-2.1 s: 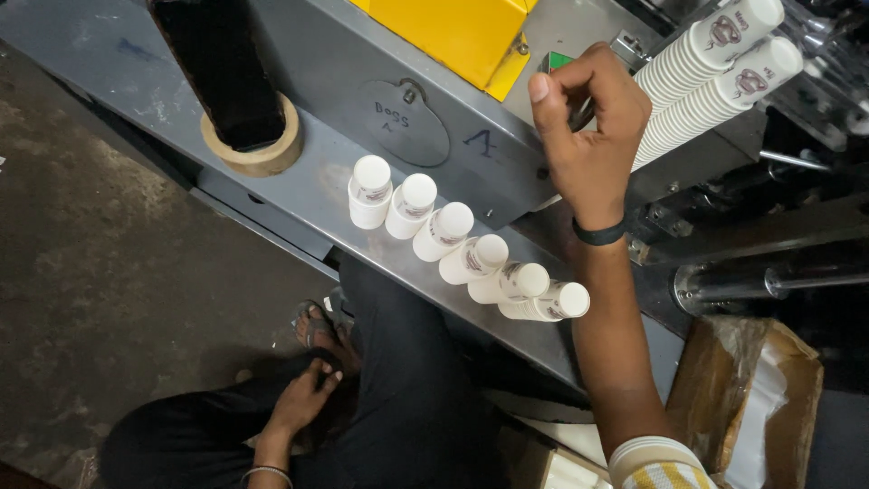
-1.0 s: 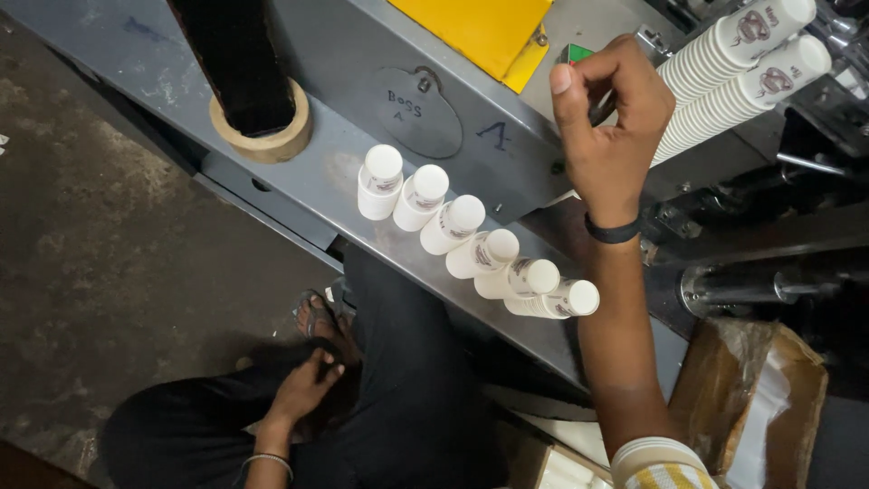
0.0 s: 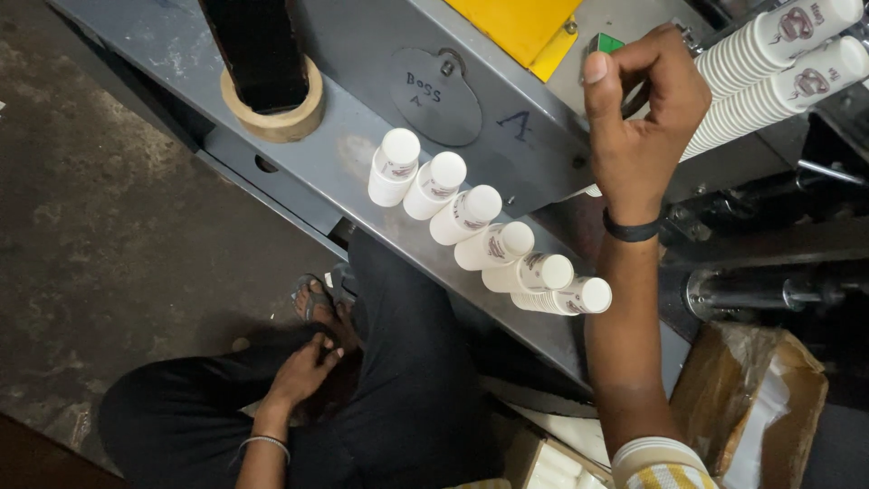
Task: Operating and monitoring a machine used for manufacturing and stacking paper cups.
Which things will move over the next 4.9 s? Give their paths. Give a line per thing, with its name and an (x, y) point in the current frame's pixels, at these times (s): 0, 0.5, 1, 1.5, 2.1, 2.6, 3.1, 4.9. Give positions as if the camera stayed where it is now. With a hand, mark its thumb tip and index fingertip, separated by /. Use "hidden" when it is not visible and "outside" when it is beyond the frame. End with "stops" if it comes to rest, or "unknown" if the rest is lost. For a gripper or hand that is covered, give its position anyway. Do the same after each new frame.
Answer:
right hand: (593, 57)/(610, 87) (593, 57)/(610, 84) (594, 56)/(611, 82) (602, 56)/(618, 83) (674, 93)/(661, 70) (629, 68)/(637, 80) (617, 62)/(632, 80) unknown

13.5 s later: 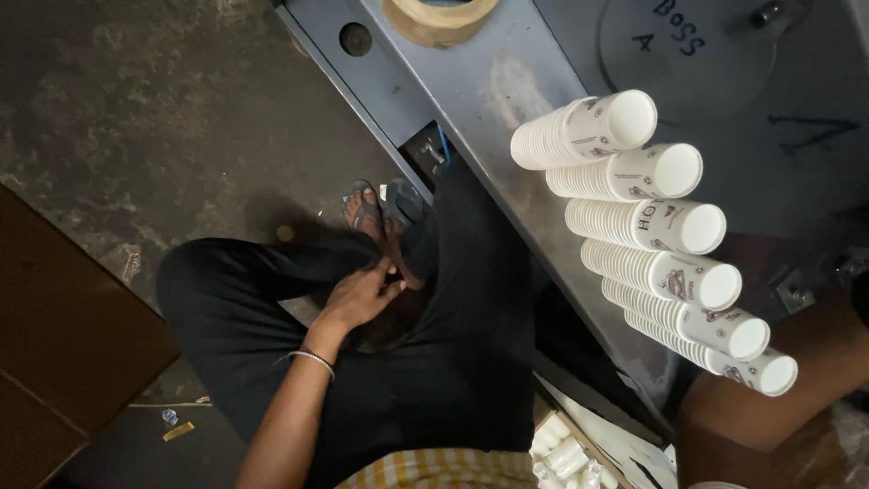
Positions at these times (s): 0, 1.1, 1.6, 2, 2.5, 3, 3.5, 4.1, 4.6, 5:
left hand: (402, 284)/(392, 269) (395, 287)/(387, 265) (382, 283)/(369, 267) (381, 283)/(368, 272) (380, 280)/(367, 269) stops

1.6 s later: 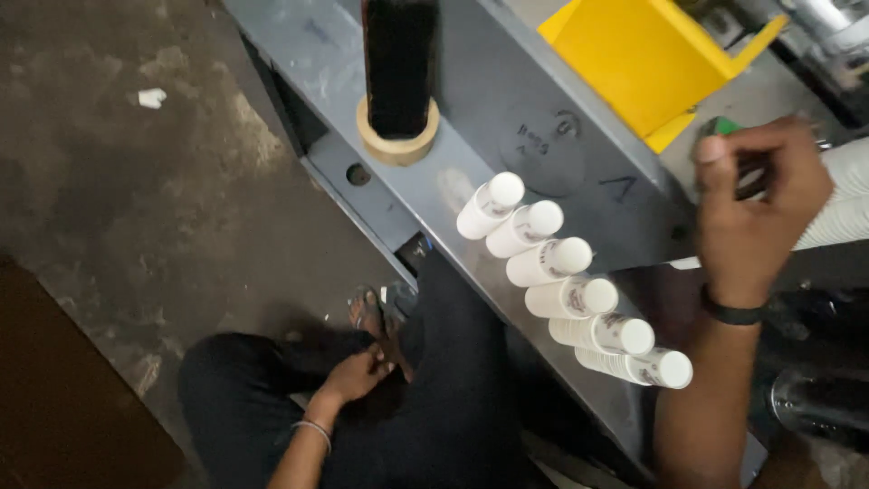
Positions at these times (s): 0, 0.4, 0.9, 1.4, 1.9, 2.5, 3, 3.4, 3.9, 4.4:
right hand: (704, 138)/(723, 159) (714, 128)/(722, 147) (708, 125)/(713, 149) (706, 123)/(711, 148) (714, 130)/(719, 150) (709, 139)/(715, 155) (706, 140)/(711, 153) (714, 141)/(726, 156) (728, 157)/(732, 153) (707, 133)/(718, 154)

